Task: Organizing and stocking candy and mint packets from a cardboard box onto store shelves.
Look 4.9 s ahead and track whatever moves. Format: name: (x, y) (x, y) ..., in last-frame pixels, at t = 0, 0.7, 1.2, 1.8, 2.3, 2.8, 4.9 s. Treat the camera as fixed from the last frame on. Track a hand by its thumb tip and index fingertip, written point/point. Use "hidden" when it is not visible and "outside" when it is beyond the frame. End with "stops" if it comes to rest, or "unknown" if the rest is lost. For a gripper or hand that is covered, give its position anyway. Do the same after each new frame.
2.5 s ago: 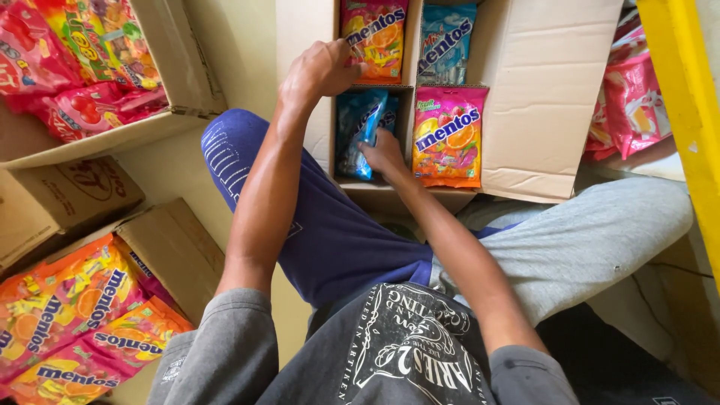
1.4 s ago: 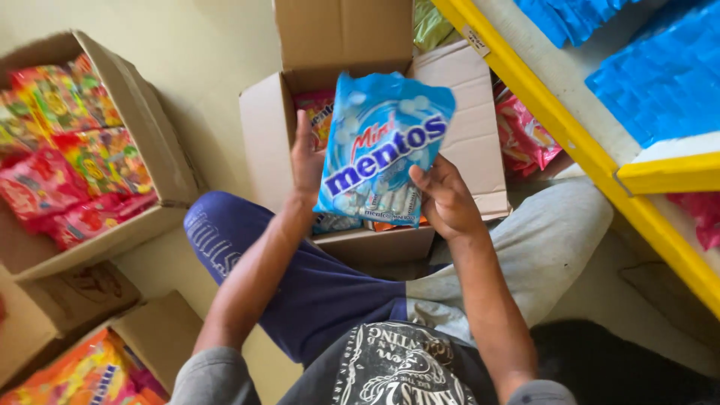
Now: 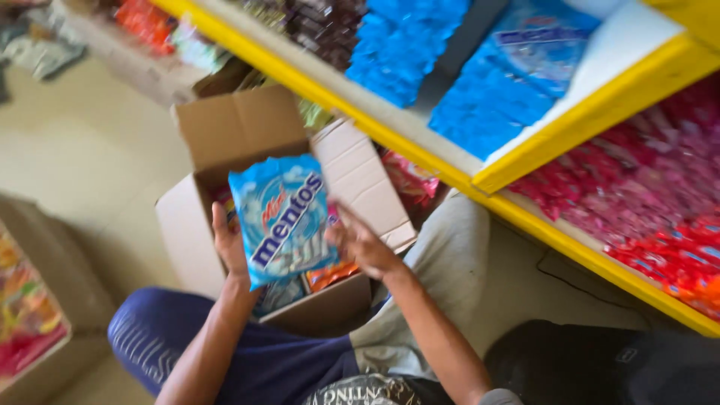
blue Mini Mentos bag: (283, 219) (328, 250) (427, 167) (496, 39) (502, 40) (513, 48) hidden
cardboard box with dividers: (276, 231) (276, 231) (276, 231) (276, 231) (276, 231) (276, 231) (284, 210)
left hand: (214, 207)/(270, 190) (302, 237)/(316, 237) (384, 184)/(390, 171) (455, 52)/(450, 25) (473, 46)/(469, 24) (482, 47)/(473, 27) (272, 292)/(268, 290)
right hand: (330, 233)/(339, 197) (367, 275)/(345, 227) (440, 216)/(455, 155) (496, 61)/(575, 27) (507, 48)/(558, 17) (494, 53)/(519, 37) (333, 189)/(328, 176)

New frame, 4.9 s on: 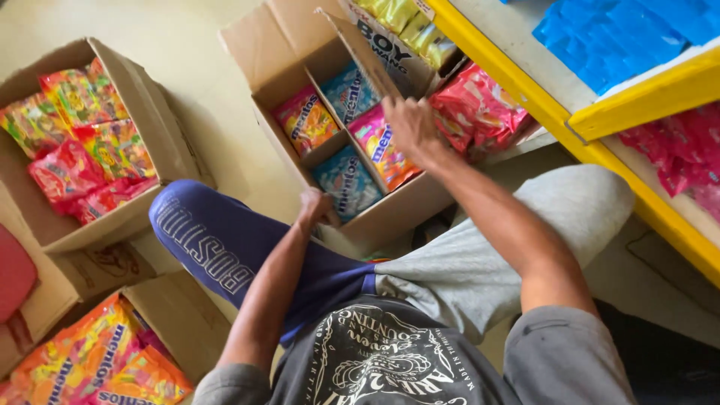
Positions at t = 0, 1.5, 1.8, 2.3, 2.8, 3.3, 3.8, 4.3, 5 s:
cardboard box with dividers: (344, 132) (351, 111) (351, 111) (351, 111) (351, 111) (351, 111) (351, 111) (351, 111) (381, 142)
left hand: (327, 210)/(323, 208) (268, 275)/(270, 278) (276, 275)/(277, 278) (266, 250)/(267, 255) (240, 235)/(239, 238) (226, 201)/(223, 204) (174, 158)/(170, 161) (302, 77)/(298, 60) (327, 184)/(324, 186)
right hand: (400, 114)/(396, 98) (473, 55)/(484, 29) (462, 30)/(471, 17) (473, 64)/(480, 55) (479, 67)/(490, 49) (471, 70)/(496, 47) (467, 84)/(511, 52) (447, 110)/(461, 89) (416, 175)/(422, 186)

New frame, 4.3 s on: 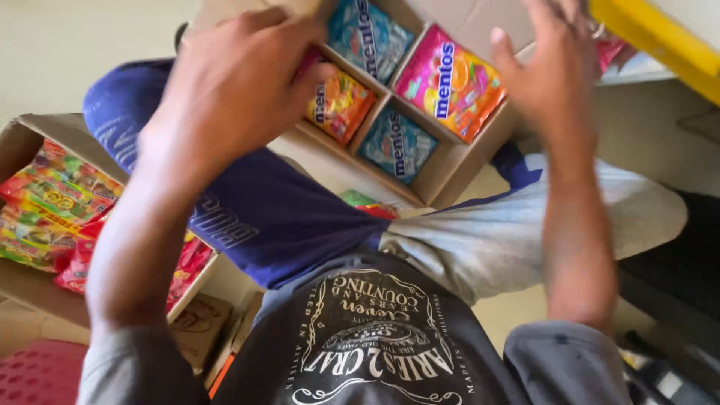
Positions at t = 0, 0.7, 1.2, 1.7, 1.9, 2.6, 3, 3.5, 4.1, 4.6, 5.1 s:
blue Mini Mentos bag: (397, 145) (397, 145) (397, 145) (405, 142) (406, 145) (404, 140) (420, 145) (450, 109) (448, 80) (418, 79) (424, 74)
cardboard box with dividers: (388, 93) (393, 82) (388, 87) (397, 90) (397, 96) (400, 75) (384, 107) stops
left hand: (322, 65)/(307, 39) (341, 149)/(338, 151) (345, 153)/(339, 155) (311, 72)/(284, 35) (304, 90)/(290, 45) (363, 20)/(350, 5) (409, 88)/(399, 77) (417, 120)/(381, 137) (422, 70)/(448, 66) outside/(449, 27) outside/(458, 25)
right hand: (499, 40)/(517, 3) (441, 112)/(449, 123) (415, 138)/(429, 122) (420, 135)/(420, 128) (417, 137)/(435, 128) (411, 142)/(416, 132) (427, 148)/(432, 136) (480, 121)/(495, 83) (466, 119)/(458, 99) (418, 107)/(524, 50) (388, 140)/(443, 51)

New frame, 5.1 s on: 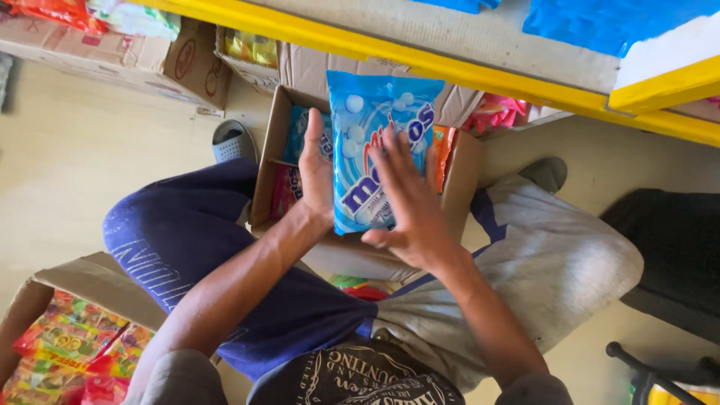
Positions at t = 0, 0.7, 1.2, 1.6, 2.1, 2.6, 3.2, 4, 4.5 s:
blue Mini Mentos bag: (380, 152) (423, 142) (456, 138) (458, 128) (465, 110) outside outside outside outside
left hand: (306, 113)/(391, 116) (361, 72)/(415, 79) (415, 118)/(431, 90) (418, 130)/(434, 71) (418, 130)/(420, 79) outside outside outside outside
right hand: (360, 232)/(384, 144) (454, 195)/(474, 112) (500, 180)/(543, 99) (491, 170)/(510, 107) (496, 152)/(502, 101) outside (624, 4)/outside outside outside

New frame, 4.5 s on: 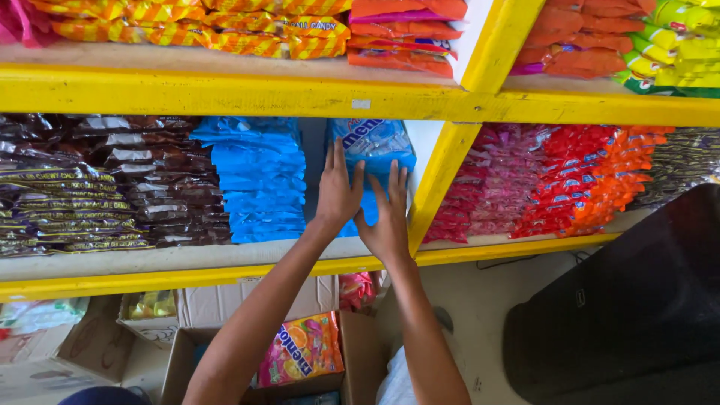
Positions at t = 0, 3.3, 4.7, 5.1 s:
blue Mini Mentos bag: outside outside (306, 360) (304, 353)
left hand: (363, 164)/(336, 136) (290, 287)/(279, 272) (278, 381)/(270, 362) (282, 377)/(273, 358)
right hand: (358, 210)/(370, 176) (331, 301)/(317, 290) (325, 375)/(326, 367) (327, 368)/(313, 359)

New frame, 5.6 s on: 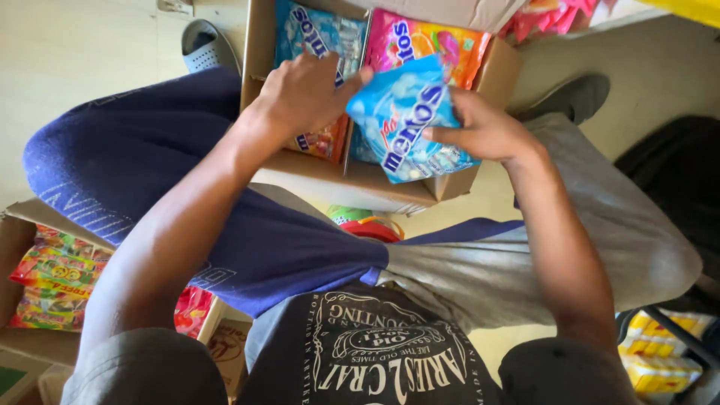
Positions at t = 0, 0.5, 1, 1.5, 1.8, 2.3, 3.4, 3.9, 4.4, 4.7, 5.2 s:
blue Mini Mentos bag: (409, 121) (440, 103) (472, 107) (470, 88) (475, 91) (528, 67) (543, 69) (541, 74) (525, 78) (537, 71) (512, 48)
left hand: (355, 94)/(337, 65) (411, 106)/(413, 98) (426, 95)/(427, 112) (414, 36)/(439, 59) (418, 44)/(441, 63) (457, 181)/(475, 106) (459, 179)/(474, 97) (472, 167)/(480, 109) (463, 147)/(469, 103) (462, 149)/(473, 103) (463, 144)/(472, 112)
right hand: (424, 143)/(413, 112) (470, 122)/(457, 89) (509, 132)/(487, 95) (558, 78)/(508, 42) (566, 64)/(510, 30) (612, 50)/(580, 10) (632, 92)/(603, 28) (659, 78)/(606, 22) (543, 120)/(556, 59) (543, 120)/(556, 54) (553, 120)/(525, 54)

